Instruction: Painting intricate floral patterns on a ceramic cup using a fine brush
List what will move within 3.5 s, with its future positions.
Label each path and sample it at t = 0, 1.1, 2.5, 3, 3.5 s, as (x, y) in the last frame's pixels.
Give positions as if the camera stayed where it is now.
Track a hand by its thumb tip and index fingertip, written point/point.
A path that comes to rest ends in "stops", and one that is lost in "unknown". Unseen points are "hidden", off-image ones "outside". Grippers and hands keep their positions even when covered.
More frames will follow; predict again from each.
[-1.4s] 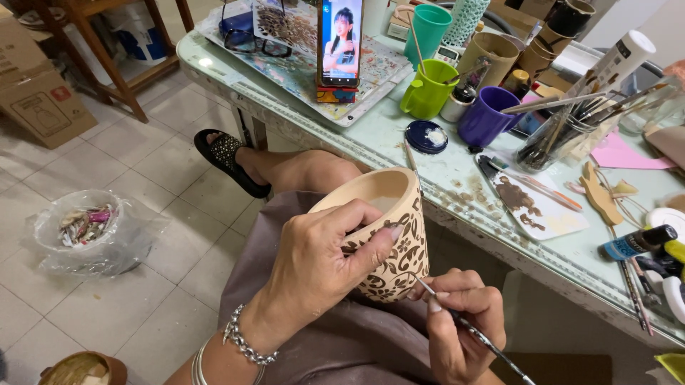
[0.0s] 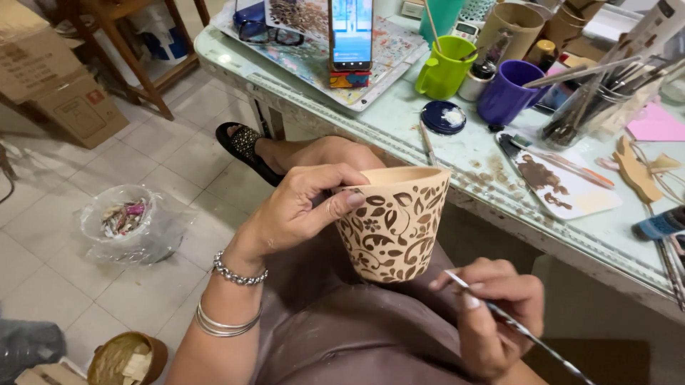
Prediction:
cream ceramic cup with brown floral pattern: (392, 225) (373, 211) (322, 174) (303, 191) (335, 182)
fine paintbrush with black and white handle: (516, 325) (552, 300) (644, 123) (656, 164) (528, 62)
long wooden-handled paintbrush: (581, 72) (581, 72) (581, 72) (587, 110) hidden
left hand: (359, 196)/(367, 192) (328, 168)/(337, 179) (261, 118)/(268, 150) (238, 152)/(254, 146) (281, 123)/(293, 153)
right hand: (472, 297)/(482, 296) (508, 259)/(527, 255) (643, 46)/(629, 61) (656, 87)/(643, 92) (512, 35)/(505, 45)

